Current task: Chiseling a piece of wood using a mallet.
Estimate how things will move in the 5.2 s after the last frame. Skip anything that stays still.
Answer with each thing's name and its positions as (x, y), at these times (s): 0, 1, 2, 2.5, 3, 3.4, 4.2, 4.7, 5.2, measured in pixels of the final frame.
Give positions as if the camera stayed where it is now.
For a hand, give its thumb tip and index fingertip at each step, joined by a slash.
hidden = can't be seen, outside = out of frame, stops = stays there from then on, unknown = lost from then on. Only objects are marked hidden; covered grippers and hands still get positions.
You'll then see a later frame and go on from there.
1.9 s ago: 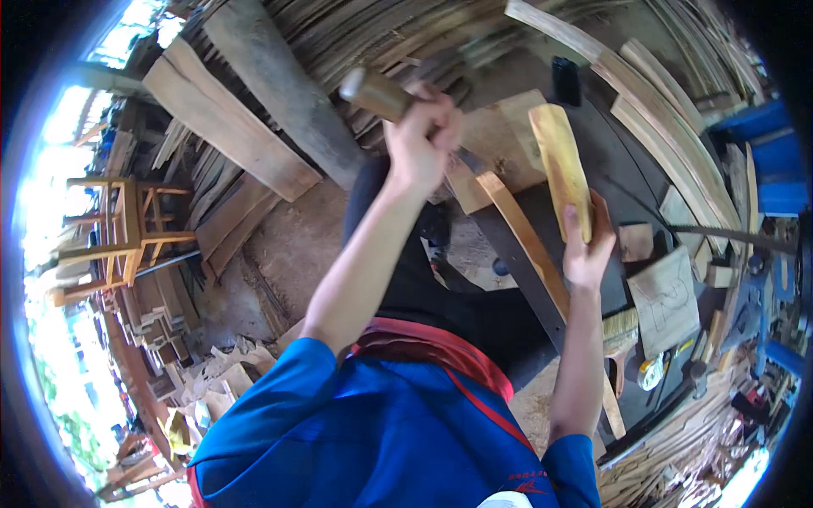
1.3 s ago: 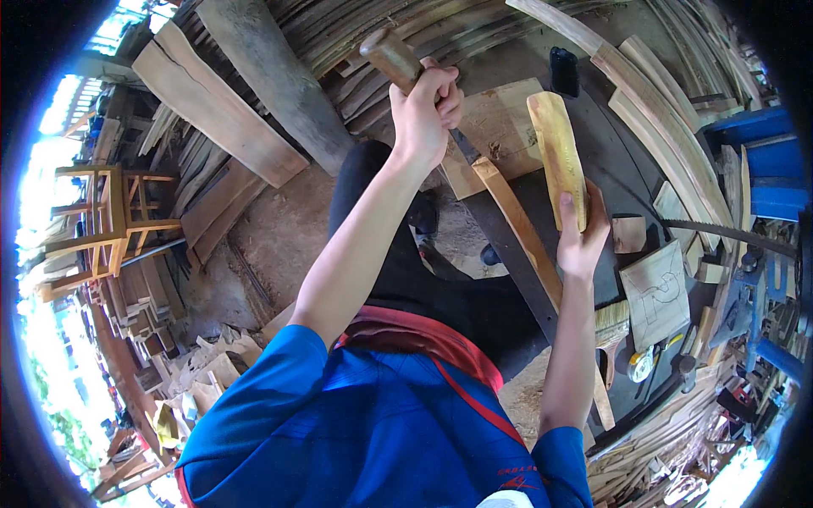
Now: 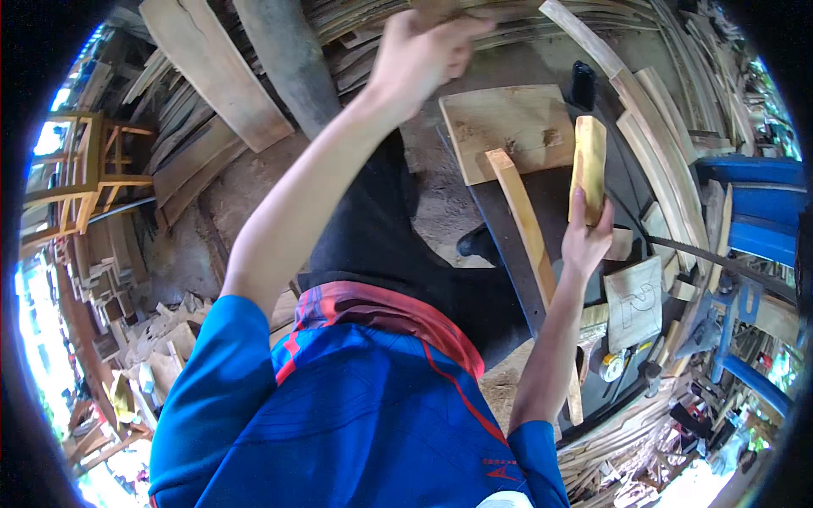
wooden-handled chisel: (433, 13) (303, 105) (484, 48) (485, 70) (477, 90) (486, 92) (474, 82) (450, 90) (476, 90)
long curved wooden strip: (544, 269) (543, 255) (546, 264) (539, 279) (637, 275) (637, 275) (545, 286) stops
left hand: (478, 31)/(485, 37) (321, 81)/(314, 109) (528, 55)/(502, 70) (529, 80)/(512, 83) (516, 98)/(501, 101) (525, 99)/(505, 102) (515, 91)/(497, 88) (487, 85)/(467, 85) (511, 97)/(497, 106)
right hand: (580, 190)/(596, 192) (527, 247)/(551, 230) (522, 226)/(535, 222) (508, 224)/(524, 222) (608, 367)/(586, 339) (650, 496)/(620, 487) (481, 168)/(502, 147) (478, 157)/(489, 147) (478, 160)/(489, 151)

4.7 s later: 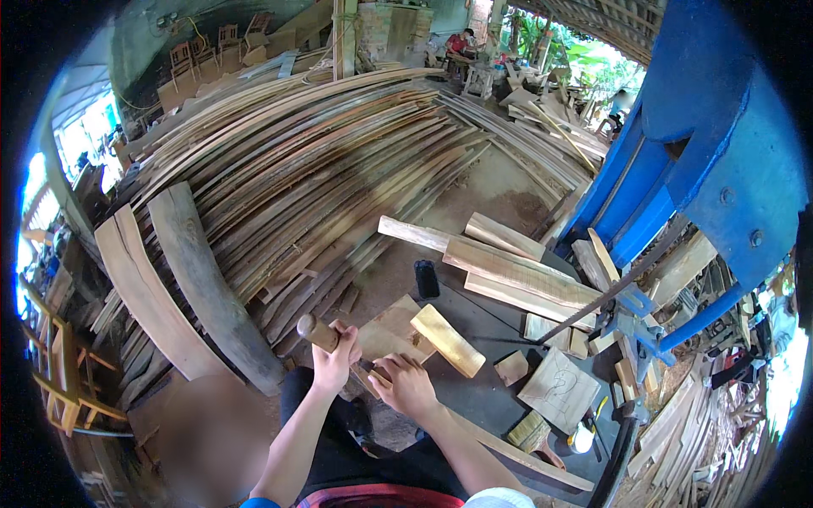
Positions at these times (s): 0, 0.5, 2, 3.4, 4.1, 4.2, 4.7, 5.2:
wooden-handled chisel: (333, 344) (347, 338) (293, 330) (339, 297) (375, 309) (373, 304) (371, 302) (382, 299)
left hand: (353, 330)/(342, 336) (370, 331)/(364, 342) (309, 314)/(307, 333) (364, 290)/(358, 308) (403, 307)/(393, 311) (401, 305)/(391, 309) (398, 301)/(386, 314) (408, 306)/(402, 316)
right hand: (376, 376)/(380, 365) (377, 378)/(381, 368) (405, 381)/(413, 365) (400, 378)/(409, 365) (398, 380)/(407, 367) (398, 379)/(407, 367) (398, 379)/(407, 367) (406, 379)/(423, 351)

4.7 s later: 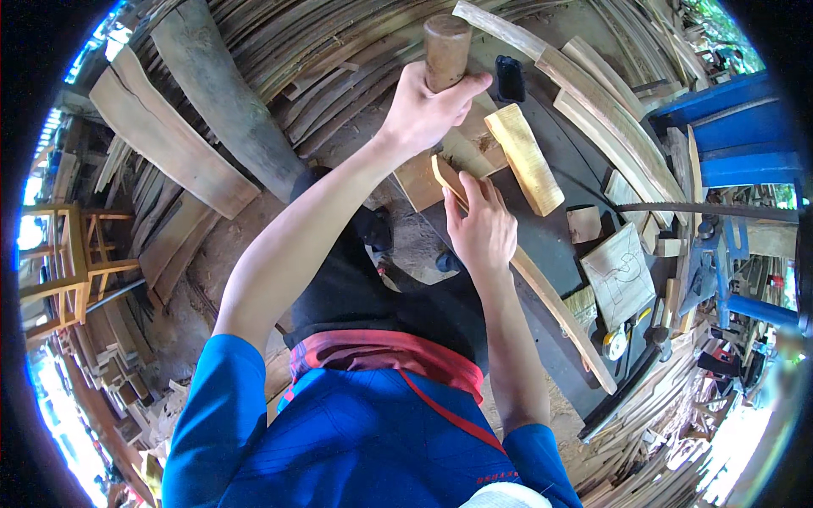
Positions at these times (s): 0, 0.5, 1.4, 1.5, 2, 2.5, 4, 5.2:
wooden-handled chisel: (445, 74) (461, 76) (466, 84) (473, 84) (482, 85) (463, 84) (465, 100) (472, 106)
yellow wooden block mallet: (525, 159) (525, 159) (550, 68) (656, 46) (616, 73) (602, 82) (593, 76) (719, 98)
left hand: (485, 82)/(464, 95) (499, 93)/(484, 105) (499, 98)/(480, 110) (505, 101)/(482, 113) (509, 100)/(486, 112) (497, 102)/(478, 111) (496, 109)/(488, 115) (513, 126)/(494, 124)
right hand: (450, 191)/(464, 178) (465, 193)/(494, 162) (563, 139)/(600, 90) (635, 100)/(651, 65) (593, 124)/(614, 99) (554, 122)/(592, 85) (588, 120)/(618, 90) (693, 151)/(714, 130)

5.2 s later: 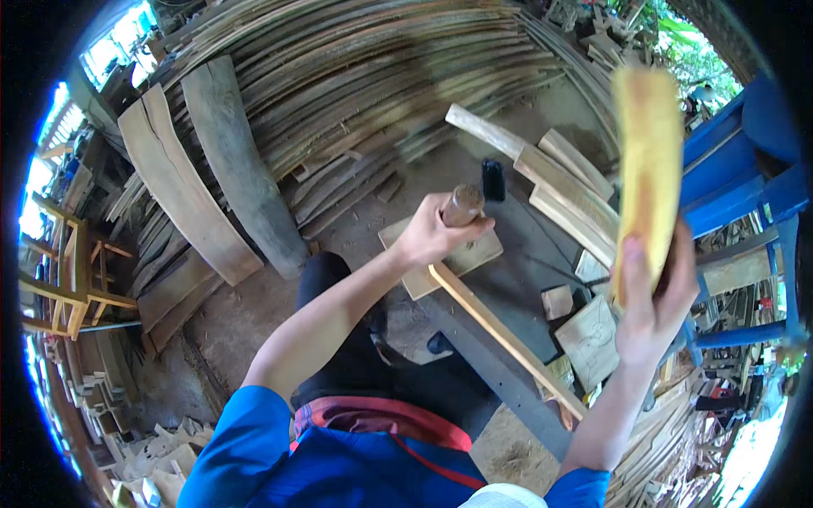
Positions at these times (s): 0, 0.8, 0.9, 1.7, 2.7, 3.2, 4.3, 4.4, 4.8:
yellow wooden block mallet: (649, 180) (637, 201) (503, 212) (512, 210) (534, 195) (498, 208) (498, 213) (563, 192) (492, 210)
left hand: (490, 229)/(475, 228) (486, 222)/(483, 218) (490, 222)/(486, 219) (494, 217)/(480, 217) (491, 224)/(486, 219) (489, 225)/(488, 218) (491, 226)/(481, 225) (488, 224)/(480, 220) (495, 224)/(490, 221)
right hand: (619, 236)/(644, 210) (574, 244)/(588, 219) (525, 260)/(545, 243) (532, 261)/(551, 229) (548, 251)/(563, 222) (539, 249)/(560, 210) (513, 264)/(529, 248) (558, 243)/(568, 216) (516, 260)/(538, 234)

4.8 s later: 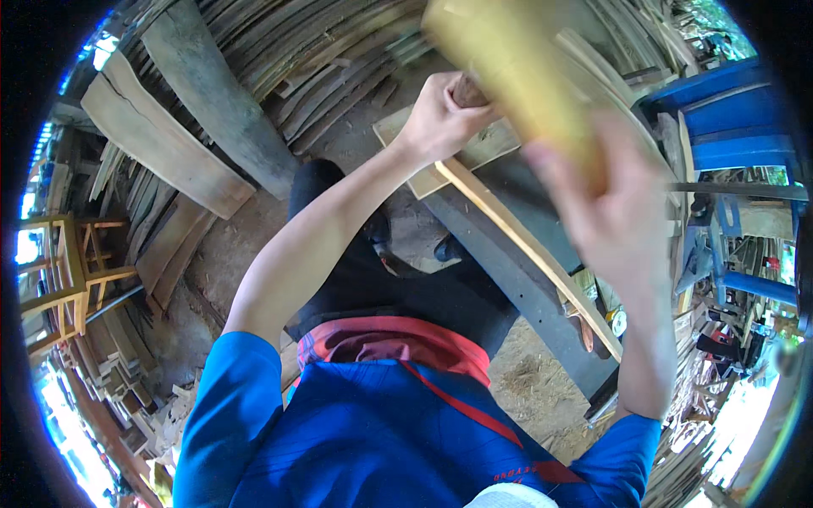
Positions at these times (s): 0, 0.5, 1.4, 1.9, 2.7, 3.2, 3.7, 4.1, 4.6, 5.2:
yellow wooden block mallet: (523, 76) (601, 68) (677, 101) (504, 88) (523, 80) (521, 85) (522, 67) (609, 84) (596, 58) (523, 82)
left hand: (517, 106)/(511, 105) (500, 114)/(499, 106) (507, 110)/(494, 108) (508, 101)/(497, 100) (503, 107)/(487, 109) (505, 114)/(498, 108) (508, 112)/(499, 108) stops
right hand: (559, 137)/(580, 112) (578, 123)/(592, 99) (688, 103)/(642, 81) (535, 158)/(552, 131) (545, 146)/(559, 140) (547, 154)/(569, 133) (546, 134)/(568, 118) (606, 103)/(591, 95) (594, 86)/(593, 94) (551, 124)/(563, 111)

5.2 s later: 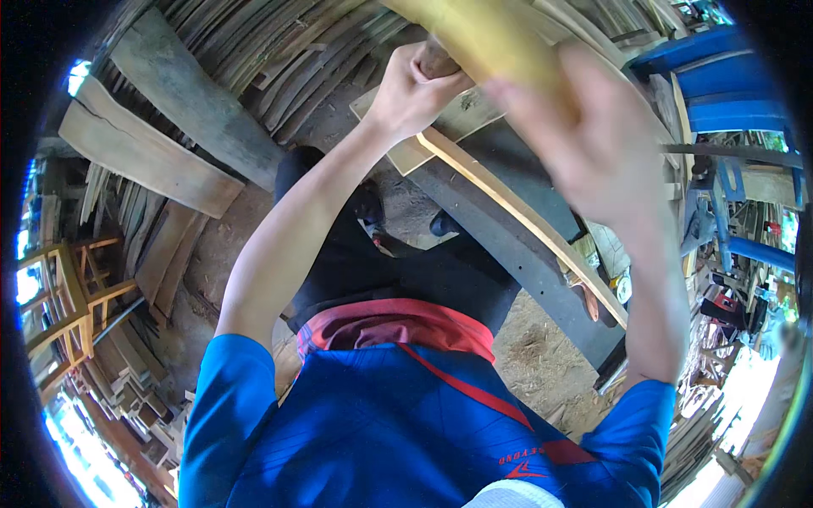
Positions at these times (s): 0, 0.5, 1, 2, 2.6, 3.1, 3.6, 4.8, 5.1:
wooden-handled chisel: (436, 62) (429, 55) (426, 55) (459, 54) (482, 66) (479, 74) (459, 88) (434, 97) (436, 74)
yellow wooden block mallet: (495, 42) (530, 39) (544, 40) (642, 54) (575, 53) (590, 47) (534, 46) (517, 23) (654, 22)
left hand: (480, 76)/(476, 69) (467, 74)/(464, 78) (462, 67)/(452, 77) (490, 79)/(485, 68) (512, 98)/(498, 89) (507, 102)/(506, 85) (492, 114)/(489, 102) (459, 118)/(470, 99) (464, 103)/(460, 94)
right hand: (531, 84)/(544, 71) (578, 74)/(576, 43) (556, 65)/(547, 42) (631, 117)/(620, 79) (601, 105)/(606, 80) (581, 118)/(603, 82) (543, 124)/(581, 87) (524, 114)/(564, 75) (572, 68)/(574, 55)

